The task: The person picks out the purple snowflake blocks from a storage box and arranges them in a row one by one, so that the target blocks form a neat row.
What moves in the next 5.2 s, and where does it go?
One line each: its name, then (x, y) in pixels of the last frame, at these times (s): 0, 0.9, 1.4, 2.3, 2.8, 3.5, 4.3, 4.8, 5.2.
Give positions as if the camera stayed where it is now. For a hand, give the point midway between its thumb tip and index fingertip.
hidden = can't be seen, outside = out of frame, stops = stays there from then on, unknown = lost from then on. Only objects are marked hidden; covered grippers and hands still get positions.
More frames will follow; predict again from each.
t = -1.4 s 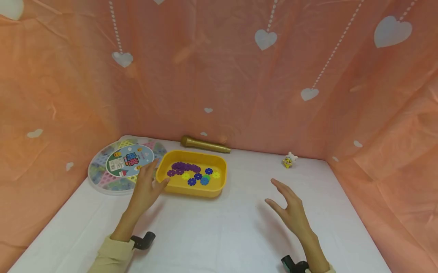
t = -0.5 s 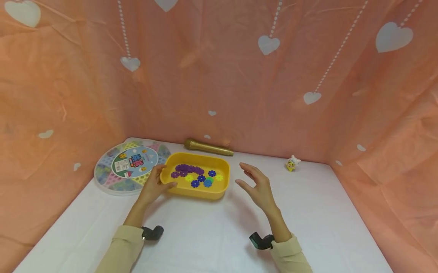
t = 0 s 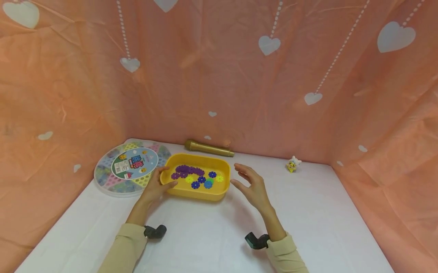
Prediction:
purple snowflake block: (201, 172) (201, 172) (201, 172) (201, 172) (201, 172) (201, 166) (244, 172) (241, 188) (236, 194)
right hand: (231, 173) (209, 163) (202, 159) (196, 167) (196, 172) (196, 167) (240, 172) (236, 188) (232, 194)

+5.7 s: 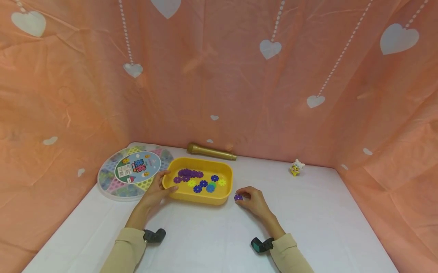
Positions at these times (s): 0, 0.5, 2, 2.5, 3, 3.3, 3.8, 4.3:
purple snowflake block: (199, 174) (199, 174) (199, 174) (199, 174) (198, 174) (198, 175) (197, 174) (211, 168)
right hand: (234, 197) (234, 187) (196, 166) (194, 170) (190, 172) (191, 176) (192, 174) (205, 169)

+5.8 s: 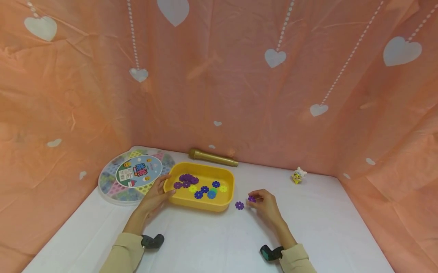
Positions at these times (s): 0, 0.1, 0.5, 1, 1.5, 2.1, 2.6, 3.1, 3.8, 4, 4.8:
purple snowflake block: (252, 199) (252, 200) (249, 205) stops
purple snowflake block: (195, 180) (195, 180) (195, 180) (195, 180) (195, 180) (195, 180) (195, 180) (195, 180) (195, 180) (194, 178) (221, 175)
right hand: (246, 200) (246, 201) (243, 205) (243, 205) (238, 191) (198, 172) (192, 172) (189, 175) (190, 182) (190, 178) (216, 175)

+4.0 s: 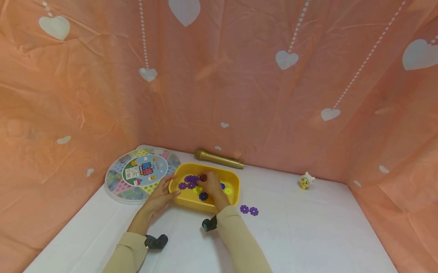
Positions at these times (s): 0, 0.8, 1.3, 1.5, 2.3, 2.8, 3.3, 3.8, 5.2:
purple snowflake block: (200, 179) (227, 177) (246, 184) (255, 189) (264, 211) (264, 212) (264, 212) hidden (264, 213)
right hand: (195, 179) (222, 177) (241, 184) (250, 188) (259, 211) (259, 211) (258, 210) (234, 179) (191, 173)

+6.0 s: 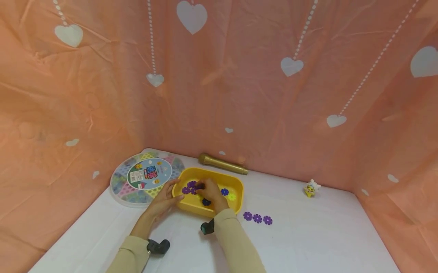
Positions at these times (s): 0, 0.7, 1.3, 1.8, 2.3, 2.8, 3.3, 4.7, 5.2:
purple snowflake block: (200, 185) (200, 185) (200, 183) (207, 172) (227, 182) (265, 195) (279, 216) (277, 221) (277, 221)
right hand: (193, 188) (195, 184) (196, 179) (202, 171) (224, 181) (261, 193) (275, 214) (271, 211) (244, 182)

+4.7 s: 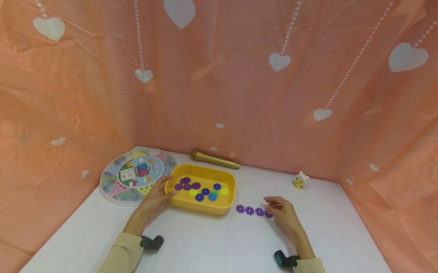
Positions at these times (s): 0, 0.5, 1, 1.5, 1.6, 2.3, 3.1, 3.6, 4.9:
purple snowflake block: (196, 186) (196, 186) (196, 186) (196, 186) (196, 186) (197, 185) (204, 175) (245, 179) (280, 215)
right hand: (263, 203) (236, 176) (199, 172) (191, 180) (191, 183) (191, 187) (199, 176) (240, 179) (274, 215)

